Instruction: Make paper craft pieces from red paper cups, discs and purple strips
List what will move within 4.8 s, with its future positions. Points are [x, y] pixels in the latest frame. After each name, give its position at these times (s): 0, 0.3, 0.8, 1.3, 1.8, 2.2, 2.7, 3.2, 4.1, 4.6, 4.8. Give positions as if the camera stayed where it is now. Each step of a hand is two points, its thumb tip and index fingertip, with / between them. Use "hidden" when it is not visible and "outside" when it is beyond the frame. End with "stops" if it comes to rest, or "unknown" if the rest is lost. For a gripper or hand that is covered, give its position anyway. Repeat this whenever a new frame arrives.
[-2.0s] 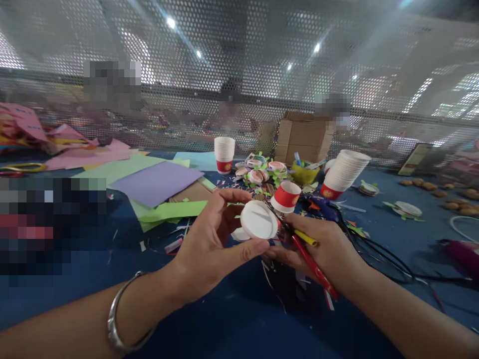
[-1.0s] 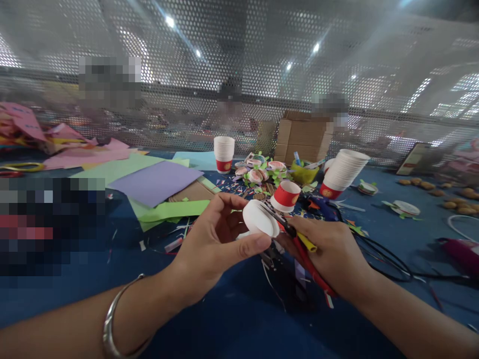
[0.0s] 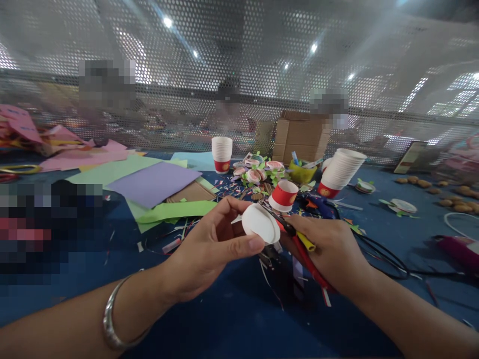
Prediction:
white paper cup base: [260, 224] [262, 226] [263, 228] [261, 231] [260, 232] [261, 234] [260, 230] [250, 212] [256, 225] [243, 248] [227, 275]
red and yellow scissors: [296, 238] [297, 238] [299, 238] [298, 238] [298, 238] [299, 239] [297, 238] [300, 234] [302, 239] [303, 229] [301, 231]
left hand: [267, 240]/[252, 215] [269, 244]/[258, 216] [266, 241]/[264, 218] [265, 240]/[267, 219] [262, 237]/[269, 221] [261, 237]/[271, 224] [258, 226]/[271, 222] [244, 207]/[251, 200] [264, 249]/[257, 209] [236, 264]/[245, 243] [208, 299]/[227, 278]
right hand: [283, 232]/[285, 233] [283, 231]/[281, 226] [284, 229]/[292, 235] [283, 229]/[289, 232] [282, 231]/[289, 236] [283, 232]/[287, 234] [284, 231]/[286, 231] [284, 225]/[300, 241] [273, 239]/[279, 243] [279, 224]/[293, 231] [276, 226]/[292, 232]

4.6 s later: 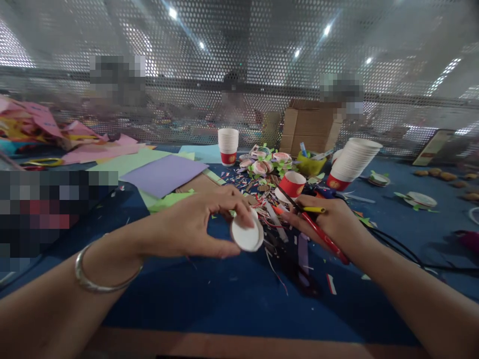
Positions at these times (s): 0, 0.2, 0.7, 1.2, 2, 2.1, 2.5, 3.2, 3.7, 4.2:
white paper cup base: [247, 232] [232, 258] [229, 263] [229, 263] [229, 263] [229, 263] [229, 263] [229, 263] [241, 267] [252, 232]
white paper cup base: hidden [246, 217] [246, 219] [249, 204] [230, 254] [230, 255] [232, 258] [231, 259] [247, 264] [257, 225]
orange utility knife: [284, 213] [284, 213] [284, 213] [284, 213] [284, 213] [284, 213] [284, 213] [284, 213] [284, 213] [293, 225]
left hand: [241, 249]/[250, 230] [214, 280]/[232, 262] [237, 213]/[237, 215] [242, 195]/[240, 198] [229, 240]/[230, 240] [227, 241]/[231, 243] [230, 243]/[236, 242] [227, 283]/[248, 249] [227, 254]/[249, 252] [249, 229]/[258, 217]

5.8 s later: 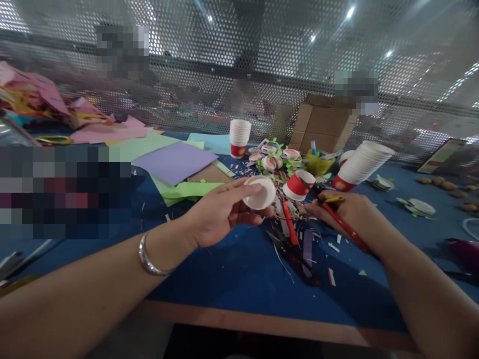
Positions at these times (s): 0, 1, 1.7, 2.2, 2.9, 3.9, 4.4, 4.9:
white paper cup base: [259, 193] [248, 165] [241, 161] [236, 159] [252, 178] [263, 206] stops
white paper cup base: [259, 191] [248, 164] hidden hidden hidden hidden hidden hidden
red and yellow scissors: hidden [338, 220] [332, 231] hidden hidden hidden hidden hidden
small dark thread snips: [290, 256] [290, 256] [290, 256] [290, 256] [303, 218] [290, 224] stops
left hand: [263, 187]/[270, 186] [236, 162]/[251, 155] [232, 156]/[240, 143] [230, 154]/[239, 146] [259, 188]/[253, 169] [272, 226]/[274, 194] [268, 229]/[277, 196] [276, 227]/[280, 193]

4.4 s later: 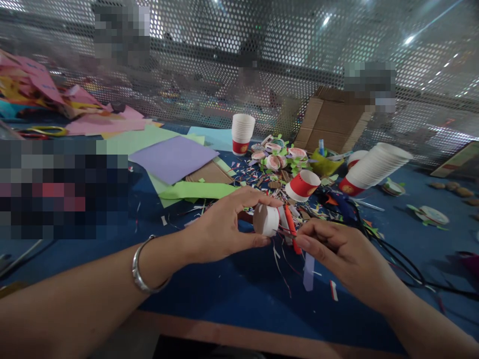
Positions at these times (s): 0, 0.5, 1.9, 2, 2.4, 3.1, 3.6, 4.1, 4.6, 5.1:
white paper cup base: [266, 220] [265, 221] [269, 226] [268, 225] [271, 217] [279, 229] [271, 247] [274, 257] [273, 230] [278, 237]
small dark thread snips: [293, 235] [293, 235] [297, 238] [297, 237] [303, 229] [302, 228] [292, 236] [296, 238] [291, 227] [293, 233]
left hand: [269, 241]/[281, 205] [278, 241]/[284, 202] [272, 245]/[288, 217] [271, 244]/[286, 215] [283, 229]/[289, 222] [293, 242]/[296, 238] [276, 253]/[274, 261] [289, 261]/[273, 269] [285, 235]/[281, 239] [296, 245]/[283, 252]
right hand: [294, 236]/[300, 254] [296, 235]/[304, 256] [302, 233]/[310, 257] [302, 232]/[311, 256] [299, 233]/[306, 242] [294, 230]/[297, 233] [286, 244]/[286, 243] [284, 250]/[290, 249] [300, 232]/[297, 237] [297, 241]/[298, 237]

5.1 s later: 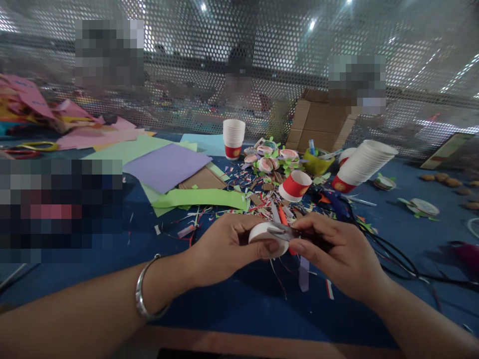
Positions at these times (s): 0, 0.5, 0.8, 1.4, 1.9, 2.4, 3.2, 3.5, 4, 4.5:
white paper cup base: [269, 239] [270, 248] [272, 253] [268, 244] [268, 248] [265, 240] [270, 246] [272, 252] [269, 254] [272, 259]
left hand: [285, 246]/[274, 254] [287, 257]/[271, 266] [292, 266]/[280, 267] [279, 255]/[268, 261] [275, 258]/[267, 267] [278, 246]/[270, 253] [291, 253]/[283, 258] [296, 265]/[288, 264] [286, 262]/[288, 264] [286, 268]/[292, 270]
right hand: [287, 242]/[289, 238] [290, 247]/[293, 243] [292, 242]/[297, 251] [290, 242]/[294, 246] [288, 248]/[293, 256] [293, 238]/[297, 240] [290, 236]/[293, 238] [292, 238]/[295, 242] [289, 238]/[296, 248] [288, 241]/[294, 250]

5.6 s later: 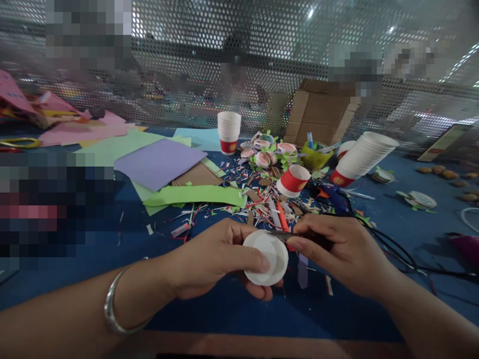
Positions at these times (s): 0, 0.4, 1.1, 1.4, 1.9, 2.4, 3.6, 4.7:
white paper cup base: [265, 257] [265, 257] [264, 255] [264, 256] [265, 261] [264, 259] [268, 278] [259, 235]
small dark thread snips: [287, 235] [288, 235] [287, 233] [286, 235] [286, 239] [296, 224] [305, 207] [290, 221]
left hand: [279, 269]/[284, 270] [277, 269]/[283, 270] [276, 266]/[280, 268] [278, 267]/[283, 269] [279, 273]/[283, 273] [281, 266]/[283, 269] [299, 285]/[293, 281] [280, 247]/[270, 237]
right hand: [288, 240]/[296, 250] [287, 239]/[296, 251] [288, 235]/[298, 248] [287, 237]/[297, 250] [289, 240]/[298, 255] [292, 226]/[297, 239] [293, 219]/[304, 234] [291, 230]/[291, 230]

